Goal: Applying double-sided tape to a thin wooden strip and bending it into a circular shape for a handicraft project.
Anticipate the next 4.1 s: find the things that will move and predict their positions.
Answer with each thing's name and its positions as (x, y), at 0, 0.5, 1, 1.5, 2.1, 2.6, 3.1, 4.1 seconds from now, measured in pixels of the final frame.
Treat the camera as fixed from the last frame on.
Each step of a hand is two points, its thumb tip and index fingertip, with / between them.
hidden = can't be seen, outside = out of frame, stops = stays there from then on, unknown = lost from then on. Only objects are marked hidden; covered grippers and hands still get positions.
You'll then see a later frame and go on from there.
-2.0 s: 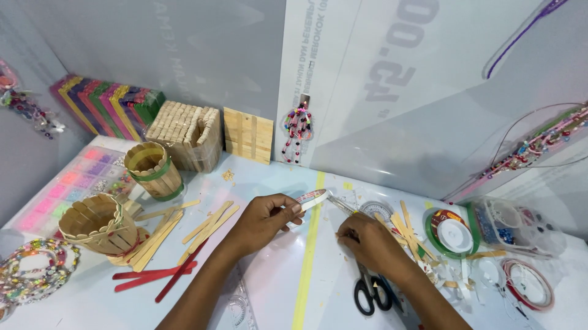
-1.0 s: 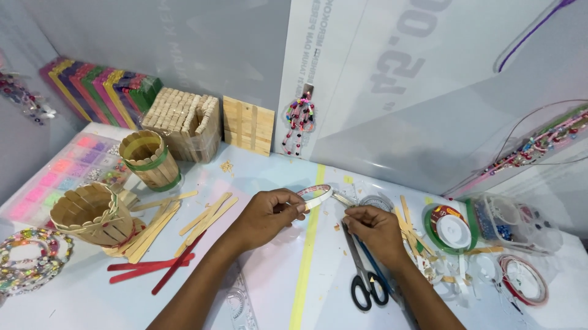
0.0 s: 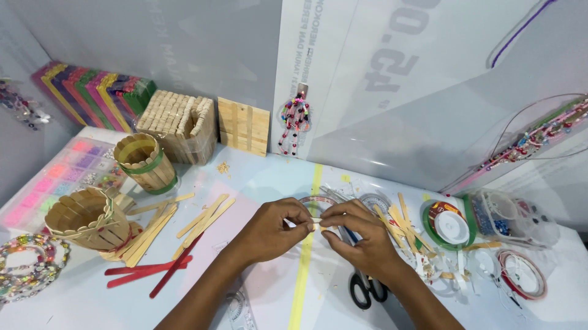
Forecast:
white double-sided tape roll: (317, 209) (315, 208) (314, 207) (315, 207) (321, 214) (320, 217) (311, 196) (310, 195)
left hand: (310, 227)/(310, 233) (311, 227)/(310, 234) (309, 227)/(311, 232) (311, 225)/(310, 232) (319, 222)/(316, 227) (307, 217)/(311, 224) (297, 207)/(302, 215) (299, 204)/(302, 212)
right hand: (322, 233)/(321, 224) (318, 233)/(317, 223) (318, 231)/(317, 222) (319, 231)/(317, 218) (326, 225)/(325, 214) (330, 219)/(325, 209) (340, 226)/(333, 222) (335, 222)/(332, 222)

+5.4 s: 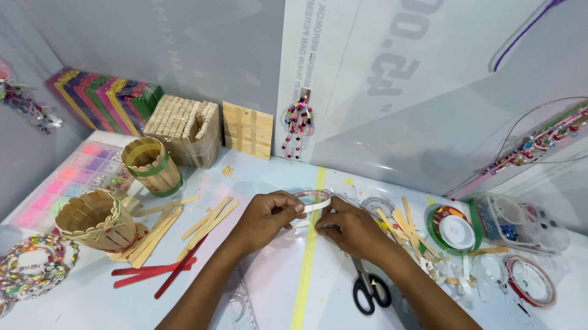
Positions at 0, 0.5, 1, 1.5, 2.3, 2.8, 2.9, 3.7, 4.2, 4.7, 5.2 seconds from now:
white double-sided tape roll: (312, 200) (310, 196) (310, 198) (315, 203) (315, 217) (314, 209) (314, 207) (312, 207) (312, 207) (315, 208) (317, 207)
thin taped wooden strip: (300, 223) (297, 225) (297, 224) (300, 226) (298, 241) (297, 241) (297, 241) (298, 240) (298, 240) (298, 239) (301, 227)
right hand: (323, 230)/(319, 229) (316, 224)/(311, 224) (329, 221)/(324, 214) (327, 224)/(324, 212) (329, 218)/(321, 207) (324, 219)/(321, 207) (326, 219)/(322, 208) (315, 221)/(311, 209) (314, 220)/(311, 208) (315, 221)/(310, 204) (321, 219)/(311, 211)

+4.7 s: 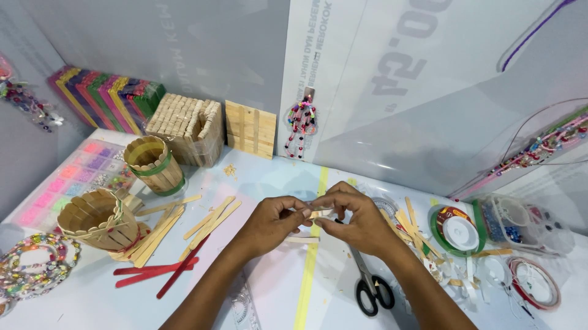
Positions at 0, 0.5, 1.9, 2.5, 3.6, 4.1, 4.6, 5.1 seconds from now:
white double-sided tape roll: (318, 208) (320, 207) (321, 197) (325, 198) (342, 217) (327, 207) (329, 220) (339, 238)
black-handled scissors: (367, 279) (367, 279) (364, 284) (349, 275) (348, 270) (398, 247) (381, 257) (376, 261)
thin taped wooden strip: (301, 239) (304, 227) hidden hidden hidden (303, 232) (309, 226) (318, 208)
left hand: (307, 213)/(312, 217) (307, 213)/(310, 216) (307, 212)/(313, 218) (313, 213)/(318, 218) (331, 236)/(331, 240) (320, 231)/(322, 236) (334, 241)/(337, 237) (317, 207)/(323, 207)
right hand: (318, 221)/(313, 204) (324, 219)/(314, 211) (365, 308)/(366, 293) (347, 295)/(342, 270) (343, 287)/(335, 265) (399, 261)/(383, 244) (372, 270)/(369, 251) (364, 277)/(371, 250)

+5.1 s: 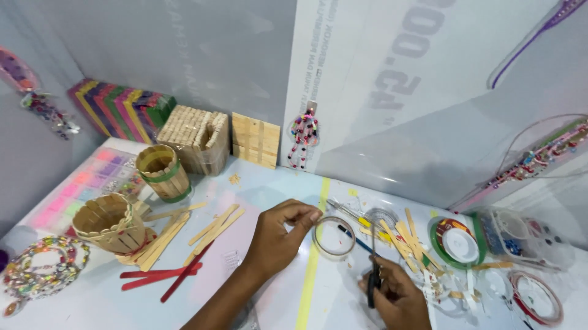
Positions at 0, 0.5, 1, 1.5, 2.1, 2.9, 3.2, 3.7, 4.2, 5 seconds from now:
black-handled scissors: (374, 270) (340, 245) (347, 281) stops
thin taped wooden strip: (317, 215) (283, 199) (289, 189) (314, 208) (311, 211) (325, 206) (338, 202) (358, 199) (363, 198) hidden
left hand: (317, 214)/(322, 215) (285, 191)/(275, 168) (286, 192)/(277, 172) (309, 211)/(301, 187) (311, 214)/(316, 222) (315, 215)/(317, 227) (313, 218)/(317, 225) (312, 220)/(315, 228) (310, 221)/(306, 234) (325, 224)/(329, 230)
right hand: (362, 286)/(370, 259) (345, 266)/(342, 234) (364, 306)/(348, 270) (321, 209)/(318, 204) (315, 204)/(312, 212) (340, 189)/(340, 198) (359, 179)/(358, 188) (405, 167)/(401, 172) (418, 164)/(416, 167) (319, 212)/(321, 221)

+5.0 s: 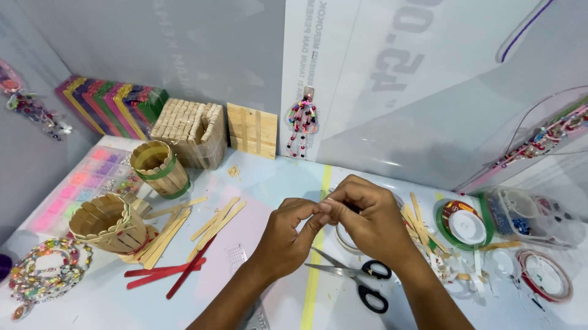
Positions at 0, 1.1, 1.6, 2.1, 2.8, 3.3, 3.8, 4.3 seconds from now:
thin taped wooden strip: hidden (360, 179) (313, 198) (309, 195) (306, 181) (307, 178) (305, 184) (299, 243)
left hand: (327, 215)/(332, 221) (304, 199)/(306, 204) (304, 199)/(310, 195) (296, 195)/(301, 194) (269, 177)/(269, 177) (264, 174)/(263, 175) (254, 169)/(260, 167) (292, 194)/(303, 199)
right hand: (320, 203)/(323, 213) (418, 153)/(414, 157) (331, 208)/(328, 190) (320, 196)/(319, 196) (345, 183)/(343, 185) (353, 183)/(348, 180) (357, 186)/(347, 180) (344, 199)/(330, 200)

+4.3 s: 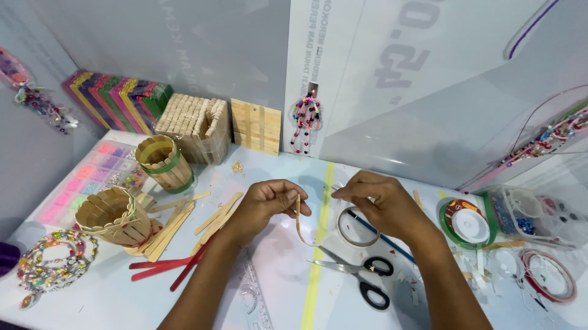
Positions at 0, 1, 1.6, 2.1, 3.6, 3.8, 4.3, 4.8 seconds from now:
thin taped wooden strip: (303, 238) (297, 222) (295, 221) (294, 225) (290, 205) stops
left hand: (297, 190)/(308, 195) (305, 196)/(307, 184) (304, 199)/(307, 183) (302, 202)/(304, 180) (291, 190)/(289, 158) (296, 189)/(289, 159) (289, 197)/(295, 166) (292, 191)/(291, 161)
right hand: (349, 196)/(335, 196) (327, 195)/(329, 190) (319, 195)/(315, 199) (313, 198)/(312, 203) (442, 195)/(444, 191) (438, 194)/(440, 190) (433, 194)/(437, 189) (425, 190)/(427, 191)

